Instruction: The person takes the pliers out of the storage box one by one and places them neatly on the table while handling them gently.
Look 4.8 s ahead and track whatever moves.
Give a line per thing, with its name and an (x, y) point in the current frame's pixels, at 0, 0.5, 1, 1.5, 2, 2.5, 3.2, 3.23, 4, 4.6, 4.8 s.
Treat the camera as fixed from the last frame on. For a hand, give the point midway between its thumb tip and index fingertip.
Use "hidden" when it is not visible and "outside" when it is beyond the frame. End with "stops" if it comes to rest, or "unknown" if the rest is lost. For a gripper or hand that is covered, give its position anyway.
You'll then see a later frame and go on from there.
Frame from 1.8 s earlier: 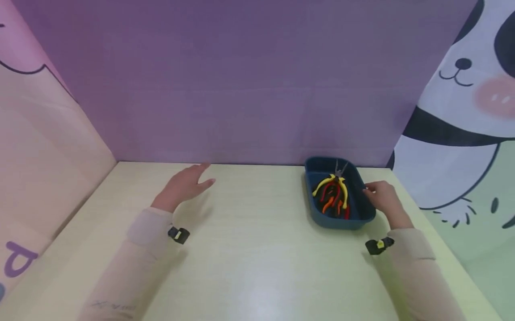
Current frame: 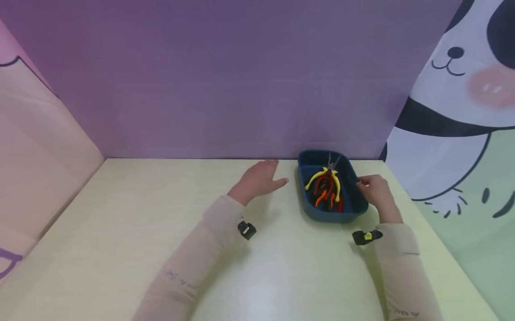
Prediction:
left hand: (283, 170) (309, 181) (322, 182) (329, 181) (331, 180) stops

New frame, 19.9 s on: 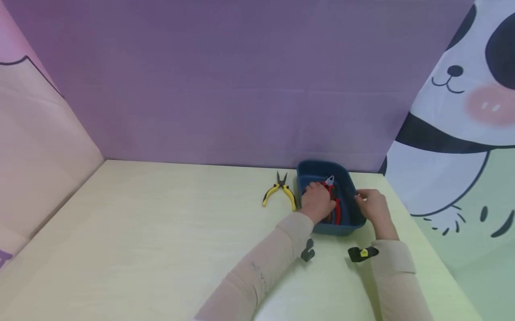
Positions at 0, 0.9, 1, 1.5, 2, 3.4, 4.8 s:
red-handled diagonal cutters: (327, 187) (322, 175) (320, 173) (302, 169) (282, 173) (255, 182) (254, 183)
left hand: (326, 192) (320, 178) (319, 177) (300, 175) (281, 179) (256, 188) (262, 187)

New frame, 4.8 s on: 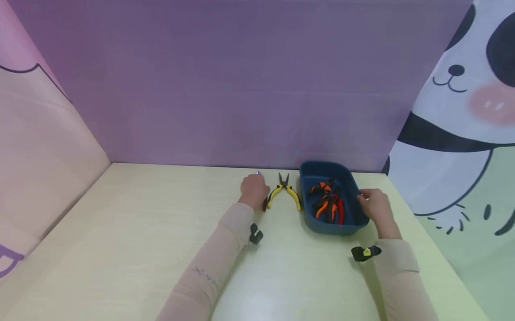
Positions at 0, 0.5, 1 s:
left hand: (265, 188) (287, 185) (308, 186)

